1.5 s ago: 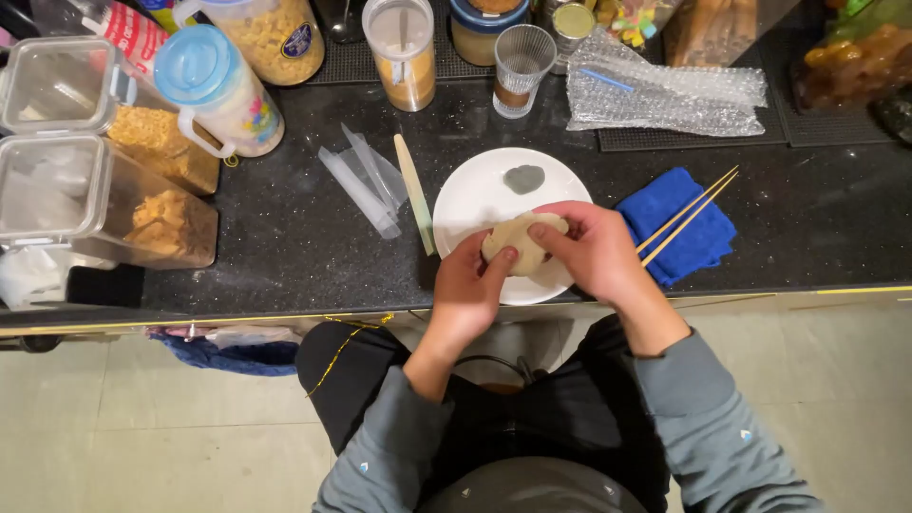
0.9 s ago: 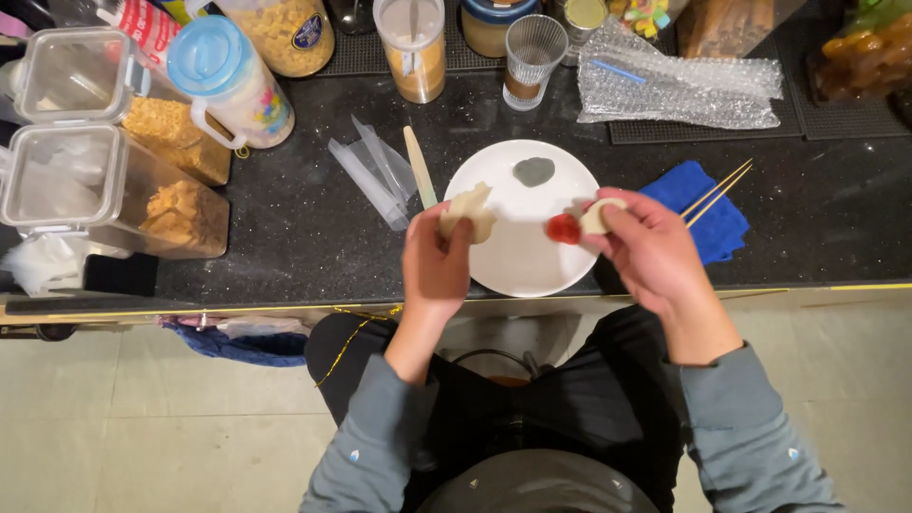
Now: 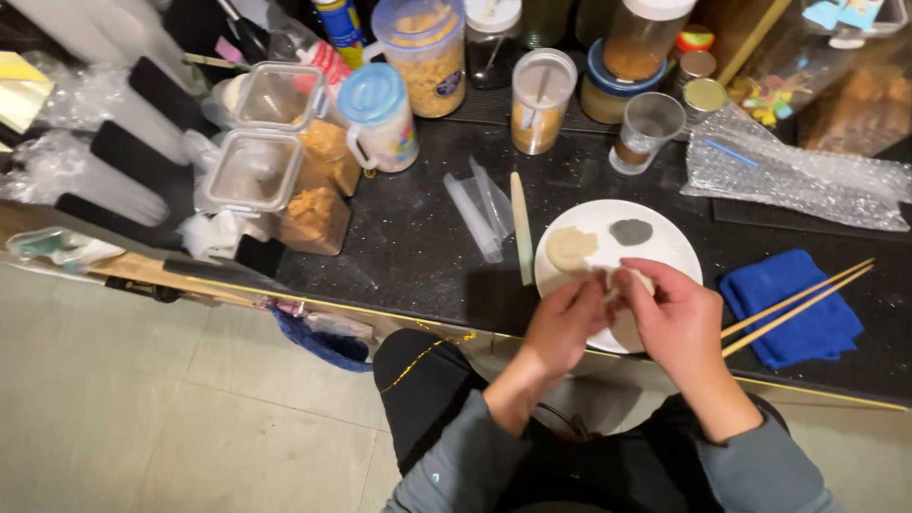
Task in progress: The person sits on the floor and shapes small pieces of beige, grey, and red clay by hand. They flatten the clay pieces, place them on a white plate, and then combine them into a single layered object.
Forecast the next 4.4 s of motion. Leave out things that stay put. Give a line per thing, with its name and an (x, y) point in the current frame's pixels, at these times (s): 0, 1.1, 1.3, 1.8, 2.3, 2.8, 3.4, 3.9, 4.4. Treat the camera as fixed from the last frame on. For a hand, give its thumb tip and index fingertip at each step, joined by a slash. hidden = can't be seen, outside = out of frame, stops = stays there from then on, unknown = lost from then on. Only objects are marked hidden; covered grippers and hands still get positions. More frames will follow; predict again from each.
small beige clay piece: (618, 285) (606, 305) (618, 291) (602, 296) (637, 296) (608, 297) (624, 295) (642, 305) (590, 242)
left hand: (600, 278)/(611, 271) (593, 301)/(603, 285) (601, 299)/(617, 269) (601, 291)/(602, 274) (621, 311)/(623, 282) (603, 296)/(608, 283) (617, 304)/(618, 275) (616, 332)/(620, 264) (528, 292)/(529, 266)
right hand: (622, 276)/(624, 260) (626, 312)/(625, 296) (622, 309)/(631, 286) (628, 311)/(618, 292) (634, 299)/(637, 286) (627, 310)/(620, 294) (632, 297)/(624, 285) (643, 294)/(639, 293) (588, 231)/(590, 221)

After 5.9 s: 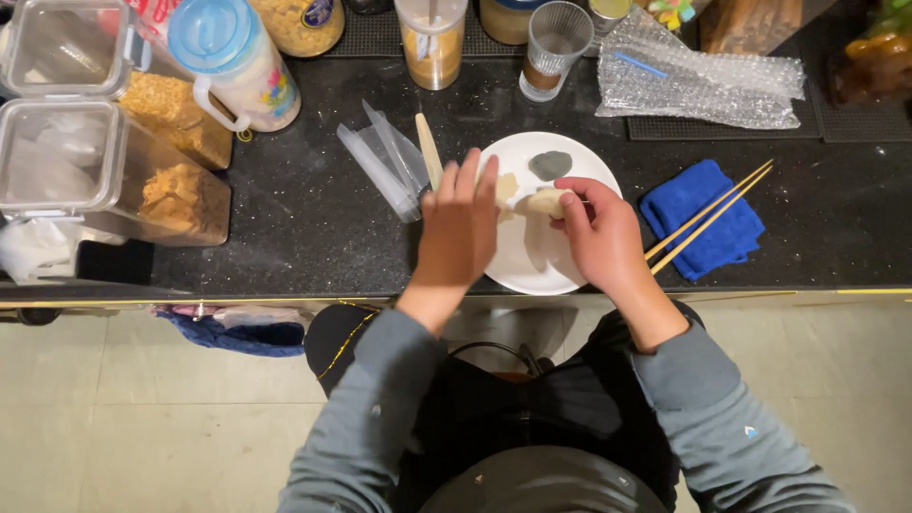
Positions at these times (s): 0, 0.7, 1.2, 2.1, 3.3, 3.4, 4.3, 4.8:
small beige clay piece: (542, 204) (517, 163) (504, 202) (552, 230) (477, 236) (460, 238) (506, 226) (511, 225)
left hand: (491, 206)/(493, 156) (494, 220)/(485, 174) (509, 218)/(499, 197) (550, 237)/(542, 216) (463, 229)/(463, 219) (445, 234)/(447, 223) (502, 248)/(489, 214) (517, 232)/(507, 206)
right hand: (568, 197)/(556, 186) (523, 166)/(521, 152) (511, 208)/(509, 187) (560, 237)/(555, 214) (554, 210)/(548, 199) (546, 188)/(553, 173) (509, 228)/(512, 211) (538, 253)/(518, 224)

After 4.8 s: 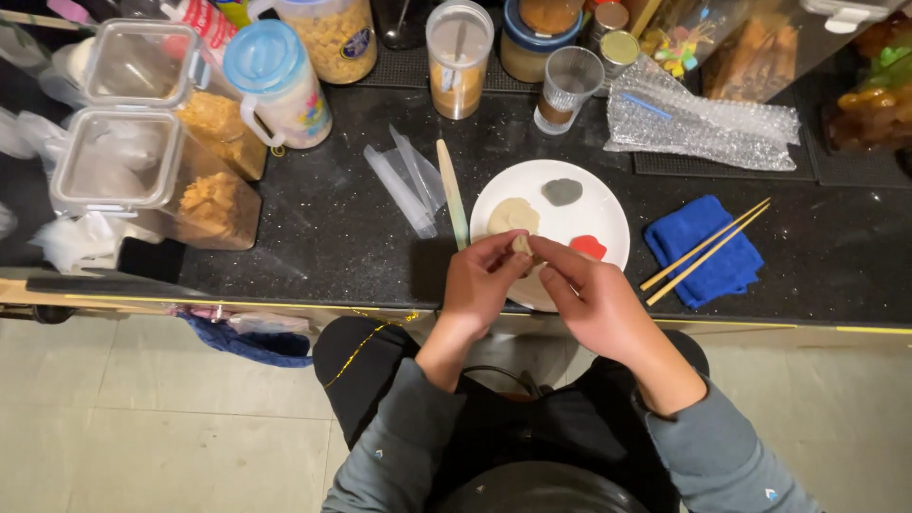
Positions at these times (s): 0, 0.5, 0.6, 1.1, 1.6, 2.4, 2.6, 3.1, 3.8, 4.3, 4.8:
small beige clay piece: (523, 247) (538, 259) (533, 259) (536, 265) (542, 285) hidden hidden hidden (523, 262) stops
larger red clay piece: (587, 248) (587, 248) (587, 248) (587, 248) (587, 248) (585, 249) (593, 238) (589, 259) (588, 270) (599, 246) (603, 239)
smaller red clay piece: hidden hidden hidden hidden hidden hidden hidden hidden hidden (641, 254) (589, 273)
left hand: (529, 253)/(520, 229) (532, 278)/(535, 249) (533, 272)/(532, 248) (537, 289)/(525, 247) (539, 281)/(551, 270) (555, 282)/(549, 238) (562, 273)/(544, 230) (591, 268)/(585, 240) (595, 274)/(593, 256) (598, 253)/(591, 238) (580, 185)/(576, 174)
right hand: (548, 271)/(531, 244) (545, 261)/(542, 243) (543, 265)/(539, 251) (545, 265)/(551, 258) (541, 299)/(541, 269) (585, 267)/(589, 238) (594, 254)/(598, 224) (612, 251)/(586, 253) (608, 263)/(607, 260) (637, 254)/(644, 239) (596, 274)/(587, 263)

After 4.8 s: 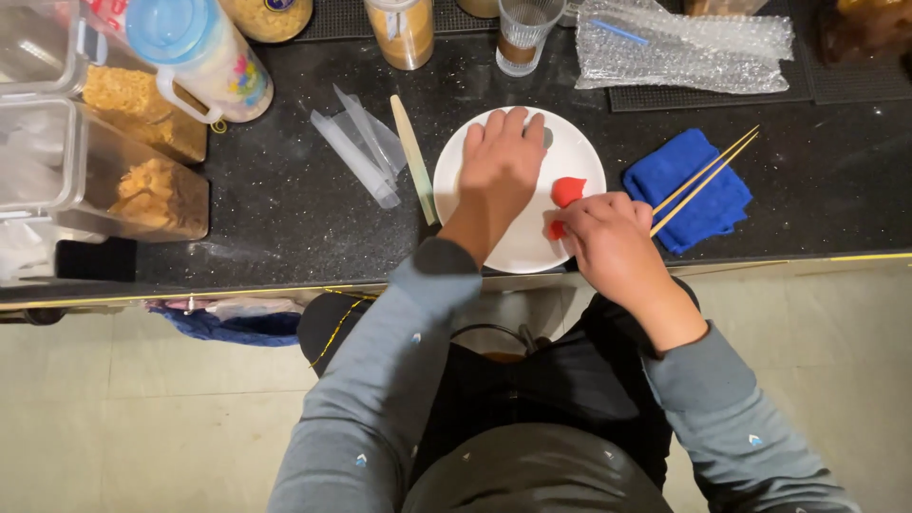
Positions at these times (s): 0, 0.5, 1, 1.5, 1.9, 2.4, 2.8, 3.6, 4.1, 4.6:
round grey clay lump: (546, 137) (541, 135) (567, 207) (554, 200) (572, 221) (566, 213) (575, 209) (531, 131) (514, 139) (514, 139)
oblong grey clay piece: hidden hidden hidden hidden hidden hidden hidden (624, 224) (540, 195) (519, 206)
left hand: (541, 132)/(536, 119) (527, 153)/(532, 123) (562, 224)/(570, 185) (551, 218)/(546, 185) (565, 218)/(565, 199) (560, 232)/(564, 201) (576, 228)/(582, 191) (533, 135)/(523, 117) (506, 230)/(475, 222) (510, 237)/(494, 211)
right hand: (565, 229)/(555, 218) (611, 210)/(582, 188) (565, 215)/(577, 184) (594, 211)/(595, 170) (557, 235)/(560, 207) (604, 204)/(614, 180) (582, 216)/(590, 186) (634, 201)/(618, 189) (537, 215)/(526, 178) (533, 216)/(515, 185)

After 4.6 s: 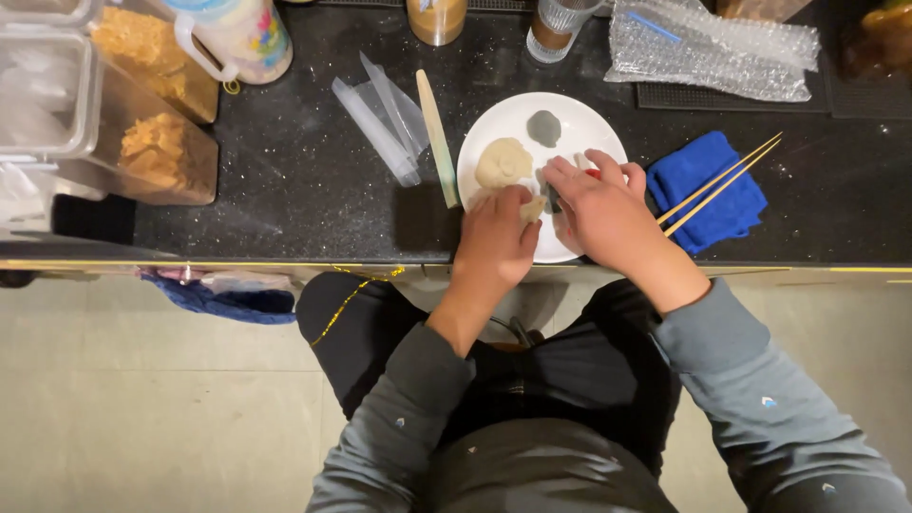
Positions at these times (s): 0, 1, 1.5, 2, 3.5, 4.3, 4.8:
small beige clay piece: (532, 208) (531, 225) (566, 229) (558, 248) (443, 220) (460, 223) (462, 215)
left hand: (538, 225)/(525, 198) (522, 218)/(527, 196) (543, 233)/(561, 194) (547, 242)/(550, 219) (450, 236)/(426, 212) (455, 225)/(450, 207) (443, 215)/(449, 210)
right hand: (565, 207)/(548, 173) (557, 280)/(548, 265) (570, 239)/(585, 213) (590, 272)/(570, 245) (512, 166)/(524, 139) (492, 209)/(491, 211) (519, 169)/(501, 153)

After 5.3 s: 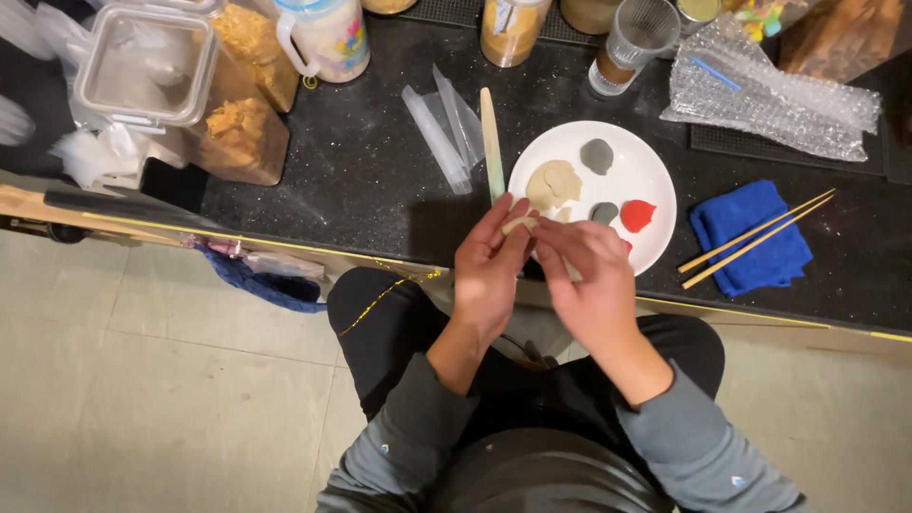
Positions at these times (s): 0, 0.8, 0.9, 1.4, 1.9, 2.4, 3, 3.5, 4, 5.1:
small beige clay piece: (519, 225) hidden hidden hidden hidden (575, 266) (625, 324) hidden hidden (412, 157)
curled clear plastic sheet: (445, 130) (445, 130) (445, 130) (445, 130) (445, 130) (445, 130) (431, 152) (439, 188) (438, 225) (406, 133)
left hand: (523, 227)/(509, 198) (528, 252)/(585, 250) (490, 239)/(541, 222) (480, 233)/(525, 200) (458, 335)/(459, 222) (529, 174)/(500, 140) (464, 196)/(400, 187) (404, 202)/(409, 175) (436, 227)/(418, 193) (400, 173)/(389, 152)
right hand: (540, 247)/(537, 231) (542, 258)/(528, 211) (524, 289)/(514, 228) (483, 306)/(498, 213) (501, 317)/(470, 236) (591, 226)/(575, 220) (640, 281)/(605, 329) (476, 285)/(449, 263) (445, 183)/(454, 156) (380, 172)/(393, 149)

